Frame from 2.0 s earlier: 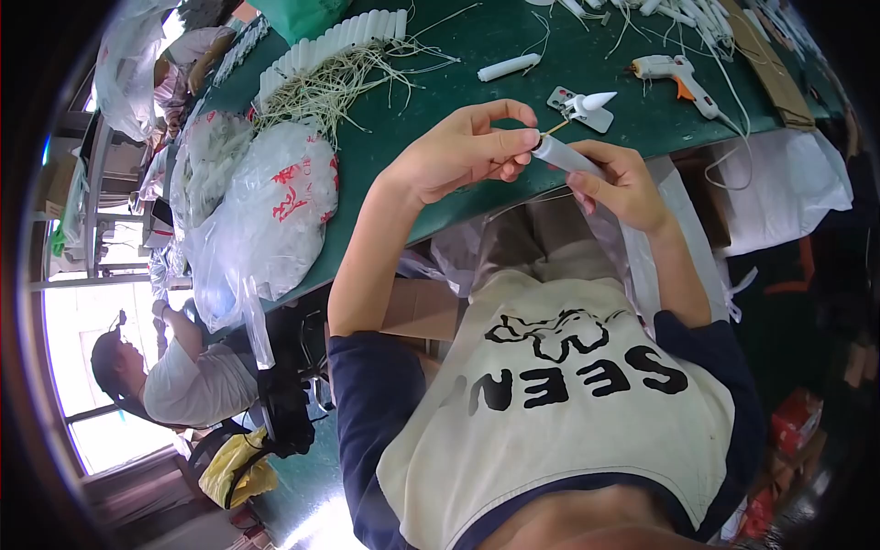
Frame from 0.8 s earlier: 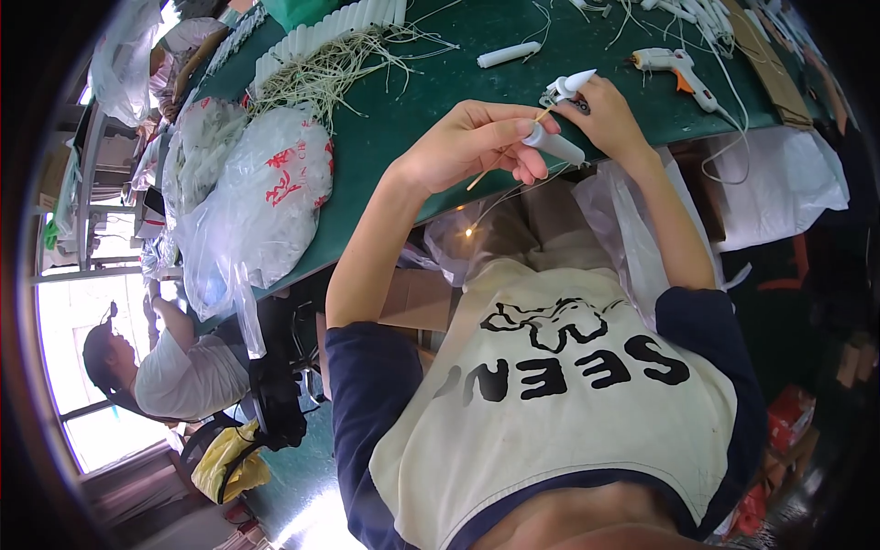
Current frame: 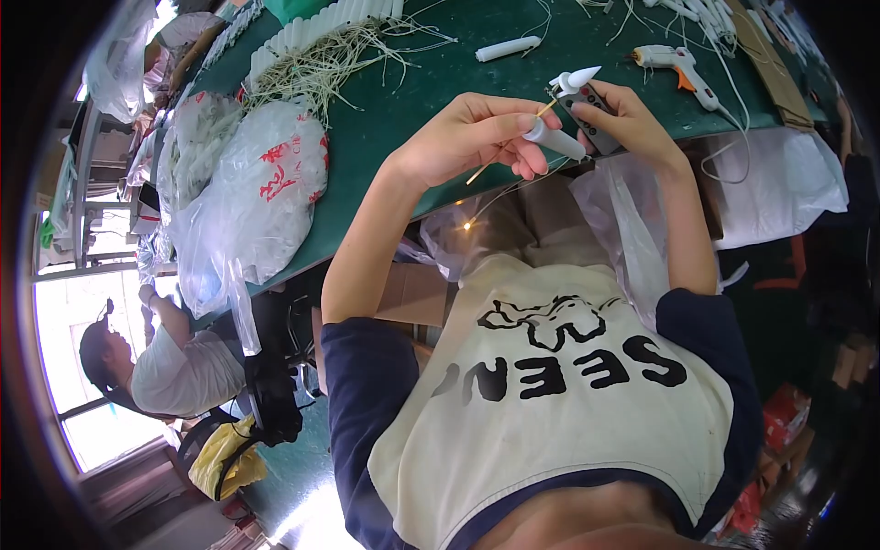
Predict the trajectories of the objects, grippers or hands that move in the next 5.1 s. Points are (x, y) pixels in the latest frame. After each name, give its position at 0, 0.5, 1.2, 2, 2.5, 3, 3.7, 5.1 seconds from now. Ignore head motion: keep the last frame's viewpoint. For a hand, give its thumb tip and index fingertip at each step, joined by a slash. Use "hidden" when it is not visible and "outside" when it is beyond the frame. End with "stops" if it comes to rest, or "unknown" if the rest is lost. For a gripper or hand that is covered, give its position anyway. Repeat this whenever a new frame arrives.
white candle tube with wires: (554, 139) (547, 135) (537, 130) (568, 123) (545, 130) (553, 125) (495, 82) hidden
wooden stick with white flame-shaped tip: (533, 121) (523, 117) (510, 113) (479, 98) (473, 104) stops
small white remote control: (591, 118) (582, 122) (569, 98) stops
yellow battery: hidden hidden hidden hidden hidden (510, 133) (457, 92) (440, 20)
right hand: (577, 106)/(572, 112) (568, 96)/(566, 115) (562, 83)/(559, 71) (571, 140)/(566, 121) (569, 137)/(553, 112) (582, 126)/(566, 103) (520, 110)/(522, 67) (557, 106)/(551, 104)

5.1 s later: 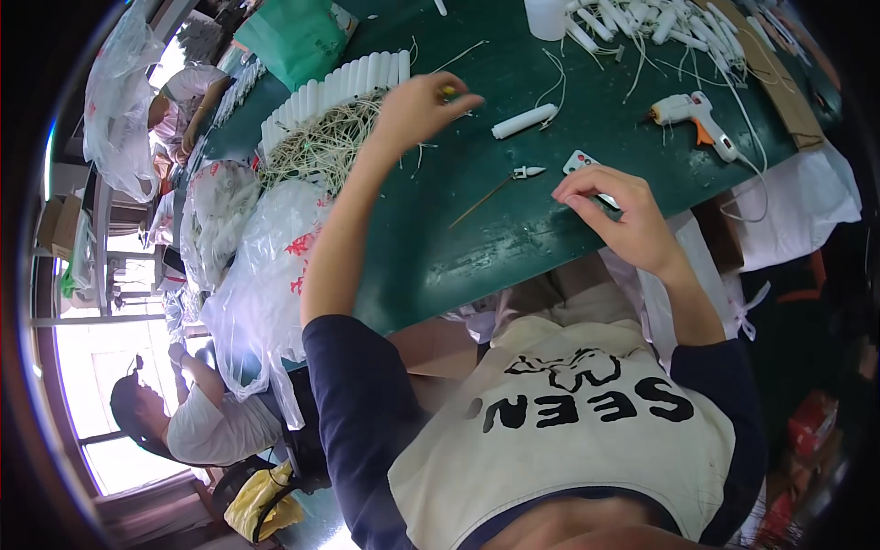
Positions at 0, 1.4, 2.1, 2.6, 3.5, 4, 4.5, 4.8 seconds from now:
white candle tube with wires: (524, 121) (585, 204) (577, 202) (563, 208) (576, 200) (581, 194) (579, 205) (577, 226)
wooden stick with white flame-shaped tip: (496, 191) hidden hidden hidden (500, 174) (570, 183) (568, 211) (565, 230)
yellow battery: (448, 91) (541, 206) (539, 214) (538, 221) hidden hidden hidden hidden
left hand: (477, 101)/(459, 92) (538, 167)/(563, 140) (551, 191)/(578, 155) (534, 170)/(574, 128) (490, 181)/(477, 175) (546, 185)/(547, 197) (567, 204)/(586, 206) (561, 226)/(583, 228)
right hand: (578, 198)/(571, 196) (626, 248)/(620, 230) (601, 241)/(601, 216) (594, 247)/(591, 225) (603, 236)/(599, 216) (603, 231)/(599, 212) (601, 242)/(598, 221) (612, 231)/(601, 204)

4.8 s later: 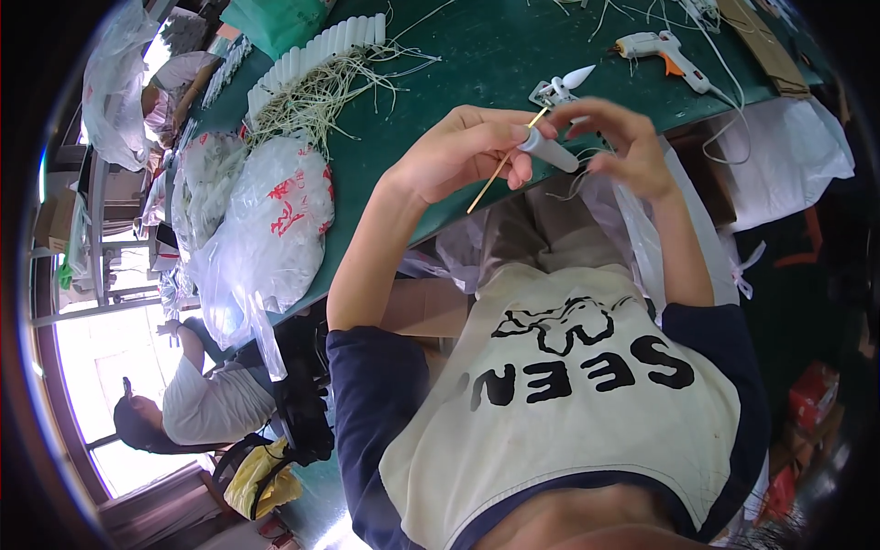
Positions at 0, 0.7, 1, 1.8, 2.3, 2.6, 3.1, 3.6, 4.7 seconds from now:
white candle tube with wires: (549, 150) (522, 167) (517, 168) (524, 167) (511, 145) (538, 131) (550, 124) (542, 127) (400, 71)
wooden stick with white flame-shaped tip: (525, 132) (503, 152) (498, 153) (507, 151) (489, 130) (478, 99) (475, 113) (465, 137) (465, 137)
small white remote control: (562, 102) (563, 106) (575, 119) (554, 93) (559, 101) stops
yellow battery: hidden hidden hidden hidden hidden hidden hidden (500, 142) (356, 90)
left hand: (520, 127)/(546, 136) (501, 152)/(524, 157) (492, 154)/(520, 158) (499, 151)/(525, 155) (484, 127)/(511, 130) (471, 98)/(486, 97) (472, 105)/(468, 100) (500, 107)/(521, 135) (385, 71)/(395, 73)
right hand: (577, 139)/(565, 118) (551, 108)/(556, 89) (561, 101)/(554, 104) (546, 84)/(555, 78) (530, 166)/(514, 145) (545, 150)/(538, 130) (565, 135)/(560, 109) (571, 126)/(554, 103) (472, 97)/(487, 54)

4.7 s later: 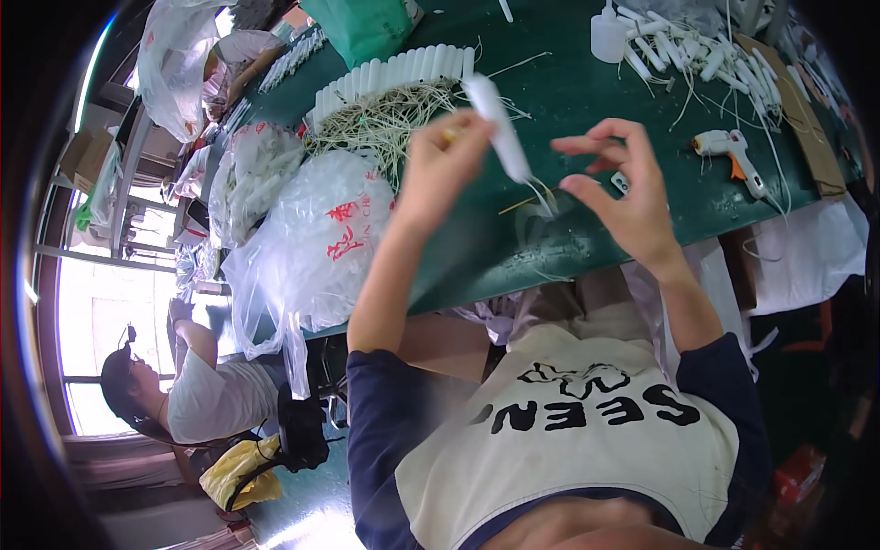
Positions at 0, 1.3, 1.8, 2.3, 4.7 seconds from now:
yellow battery: (448, 135) hidden hidden (352, 128) (429, 159)
left hand: (484, 124)/(490, 127) (356, 51)/(352, 53) (381, 86)/(381, 77) (349, 126)/(368, 125) (421, 155)/(439, 157)
right hand: (570, 179)/(592, 138) (756, 143)/(755, 140) (765, 99)/(768, 91) (741, 79)/(740, 54) unknown

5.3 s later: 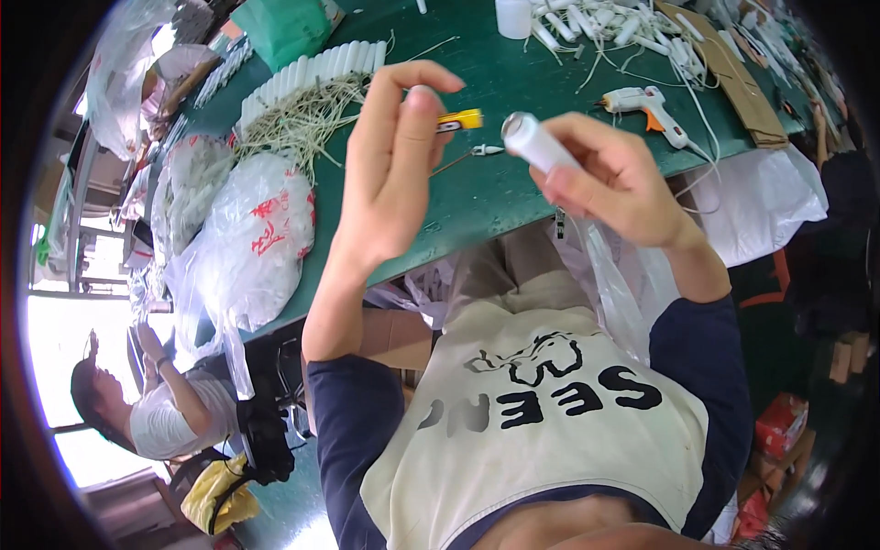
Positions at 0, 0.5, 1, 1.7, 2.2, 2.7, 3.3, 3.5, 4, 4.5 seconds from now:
white candle tube with wires: (543, 150) (533, 175) (533, 173) (547, 153) (550, 148) (545, 162) (536, 170) (528, 170) (499, 171) (495, 172)
wooden stick with white flame-shaped tip: (461, 158) (461, 158) (461, 158) (461, 158) (458, 162) (512, 145) (513, 166) (505, 166) (472, 165) (467, 170)
small white remote control: (540, 151) (540, 151) (540, 151) (540, 151) (540, 151) hidden hidden hidden (539, 146) (568, 161)
yellow battery: (458, 121) (481, 158) (457, 144) hidden hidden hidden hidden hidden hidden hidden
left hand: (424, 95)/(452, 90) (454, 127)/(466, 103) (446, 117)/(464, 74) (463, 122)/(449, 102) (453, 160)/(443, 156) (504, 141)/(511, 156) (514, 154)/(541, 159) (504, 153)/(531, 157) (469, 154)/(497, 158) (468, 158)/(494, 160)
right hand: (557, 167)/(525, 140) (529, 195)/(512, 165) (526, 194)/(518, 160) (539, 169)/(532, 143) (544, 161)/(536, 137) (539, 178)/(529, 151) (536, 187)/(547, 153) (541, 167)/(542, 142) (532, 155)/(551, 132) (554, 141)/(553, 154)

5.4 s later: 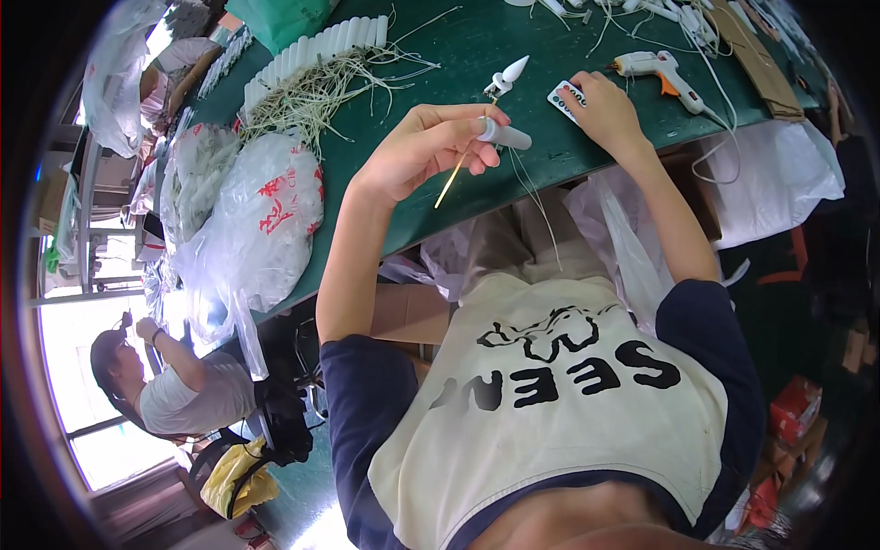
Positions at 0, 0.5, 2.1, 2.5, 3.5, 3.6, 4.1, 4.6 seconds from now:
white candle tube with wires: (516, 125) (522, 121) (521, 102) (508, 100) (299, 49) (304, 46) hidden hidden
right hand: (564, 89)/(577, 85) (532, 147)/(519, 118) (558, 100)/(530, 74) (536, 93)/(505, 72) (566, 68)/(574, 28) (579, 67)/(584, 30) (593, 70)/(594, 42) (727, 48)/(732, 43)

